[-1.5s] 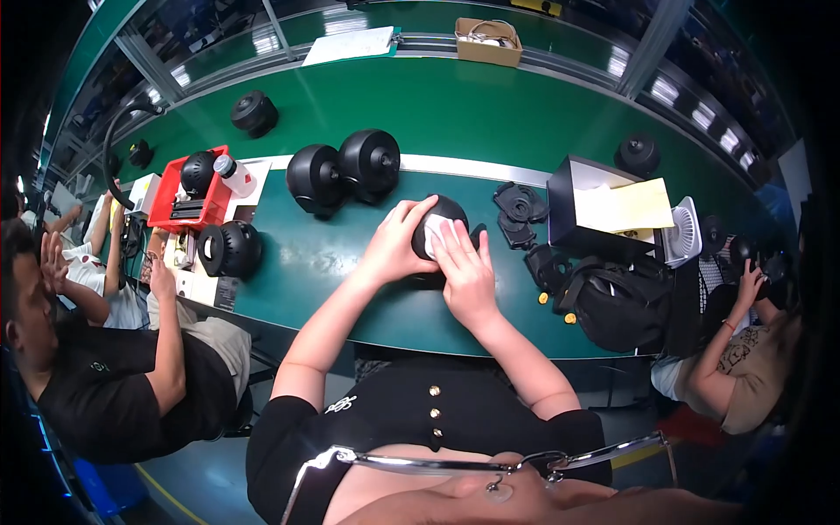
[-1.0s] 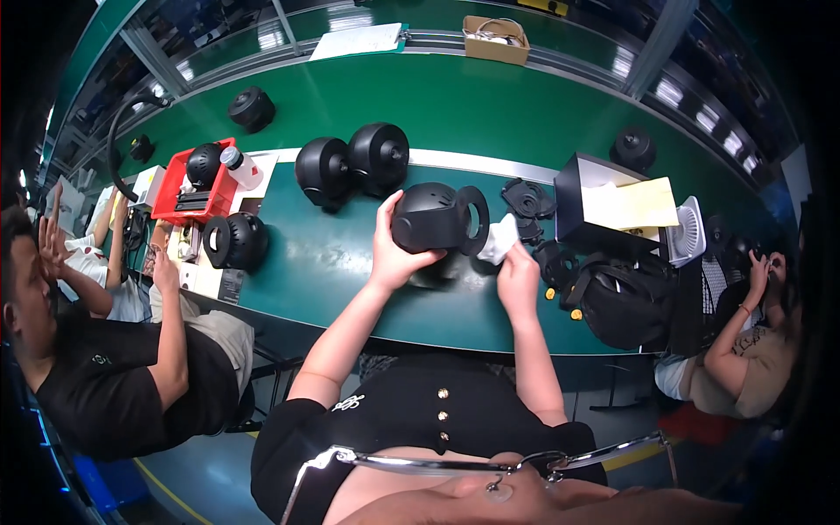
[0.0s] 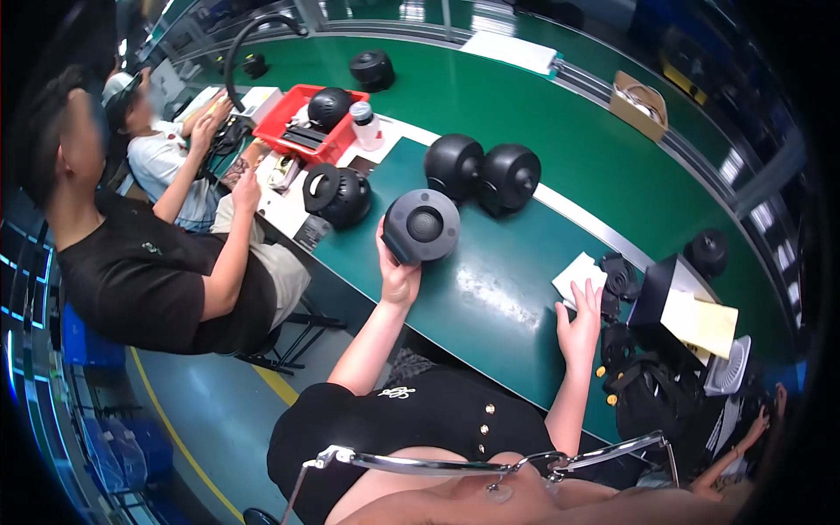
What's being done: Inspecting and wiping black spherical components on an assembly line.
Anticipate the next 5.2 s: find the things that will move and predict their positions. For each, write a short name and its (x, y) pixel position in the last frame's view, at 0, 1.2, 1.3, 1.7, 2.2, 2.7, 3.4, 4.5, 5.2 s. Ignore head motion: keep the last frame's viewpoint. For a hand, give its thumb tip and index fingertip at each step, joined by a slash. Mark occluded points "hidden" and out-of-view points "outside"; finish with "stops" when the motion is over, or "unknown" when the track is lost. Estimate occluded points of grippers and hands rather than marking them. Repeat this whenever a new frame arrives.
black spherical component with ring base: (421, 227) (383, 209) stops
black spherical component with ring base: (508, 177) (524, 179) (510, 178) (554, 227) (538, 216) (539, 222) (568, 232) (553, 243) (556, 245)
left hand: (419, 263)/(392, 215) (466, 241)/(458, 211) (478, 236)/(464, 202) (529, 240)/(529, 189) (485, 185)/(512, 182) (497, 195)/(531, 200) (543, 224)/(545, 203) (514, 214)/(526, 231) (521, 220)/(527, 235)
right hand: (562, 307)/(574, 284) (540, 151)/(548, 153) (534, 155)/(540, 154) (588, 217)/(563, 221) (602, 258)/(609, 257) (596, 257)/(609, 235) (608, 227)/(567, 214) (554, 245)/(584, 218) (585, 230)/(587, 218)

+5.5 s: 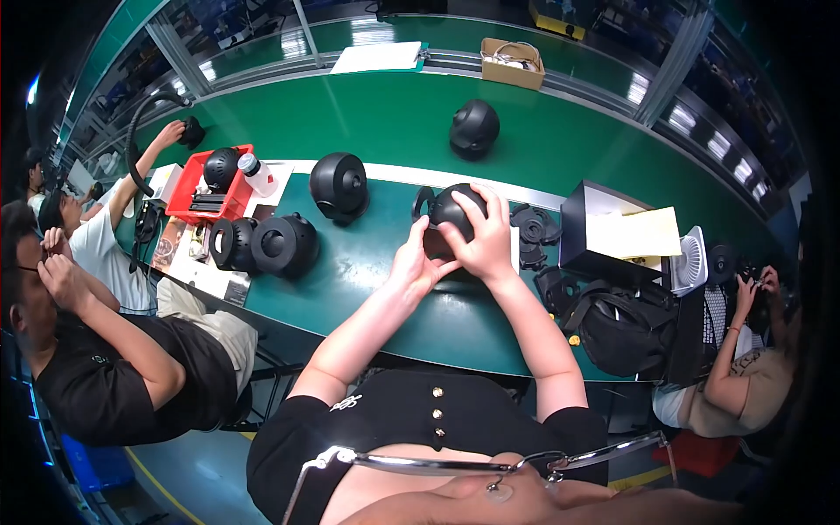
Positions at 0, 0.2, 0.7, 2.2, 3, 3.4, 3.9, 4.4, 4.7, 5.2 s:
black spherical component with ring base: (453, 219) (460, 222) (454, 212) (352, 190) (338, 191) (390, 171) (451, 121) stops
black spherical component with ring base: (474, 126) (474, 126) (474, 126) (474, 126) (474, 126) (474, 126) (474, 126) (302, 113) (268, 107) (407, 253)
left hand: (422, 215)/(439, 220) (441, 230)/(435, 223) (449, 252)/(434, 216) (410, 250)/(394, 215) (415, 250)/(392, 208) (417, 246)/(374, 199) (419, 247)/(407, 219) (405, 238)/(397, 220) (403, 237)/(386, 212) (425, 263)/(421, 233)
right hand: (448, 225)/(459, 196) (500, 188)/(487, 191) (499, 206)/(500, 170) (486, 231)/(479, 210) (460, 196)/(427, 199) (469, 171)/(466, 167) (479, 138)/(492, 113) (330, 120)/(376, 107) (393, 150)/(431, 108) (423, 304)/(446, 239)

